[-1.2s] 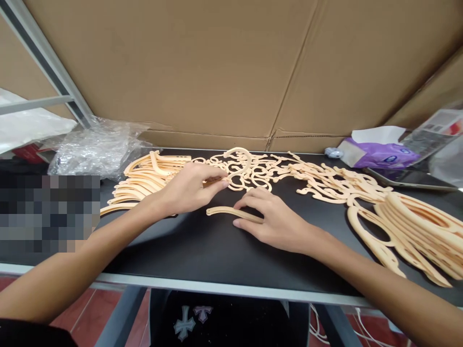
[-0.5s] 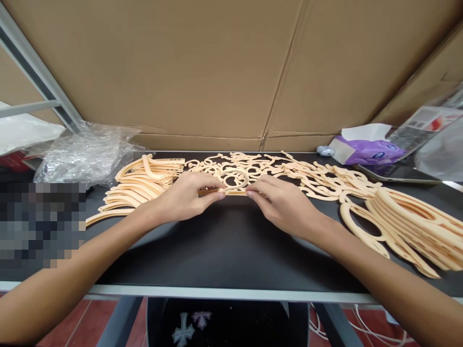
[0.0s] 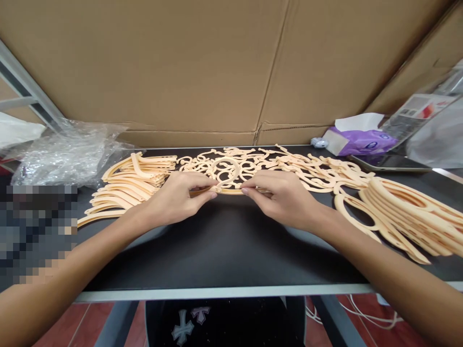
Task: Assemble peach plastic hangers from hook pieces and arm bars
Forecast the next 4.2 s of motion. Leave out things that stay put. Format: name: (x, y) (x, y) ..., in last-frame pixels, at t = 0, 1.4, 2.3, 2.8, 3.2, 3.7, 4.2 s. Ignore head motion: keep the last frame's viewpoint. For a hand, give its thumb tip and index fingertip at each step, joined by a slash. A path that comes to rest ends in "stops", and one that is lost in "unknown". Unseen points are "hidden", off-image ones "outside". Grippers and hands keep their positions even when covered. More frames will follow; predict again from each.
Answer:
peach plastic hanger arm bar: (236, 192) (279, 179) (269, 182) (268, 186) (270, 186) (266, 192) (264, 210)
peach plastic hanger hook: (228, 176) (234, 186) (242, 221) (230, 223) (220, 217) (222, 215) (224, 212)
left hand: (218, 191)/(219, 192) (226, 199)/(234, 195) (226, 205)/(230, 204) (227, 206)/(229, 208) (224, 207)/(225, 210) (222, 204)/(225, 210) (221, 203)/(220, 210)
right hand: (247, 188)/(243, 196) (241, 190)/(243, 187) (248, 193)/(239, 190) (247, 197)/(237, 194) (248, 193)/(238, 191) (248, 195)/(238, 196) (246, 200)/(231, 200)

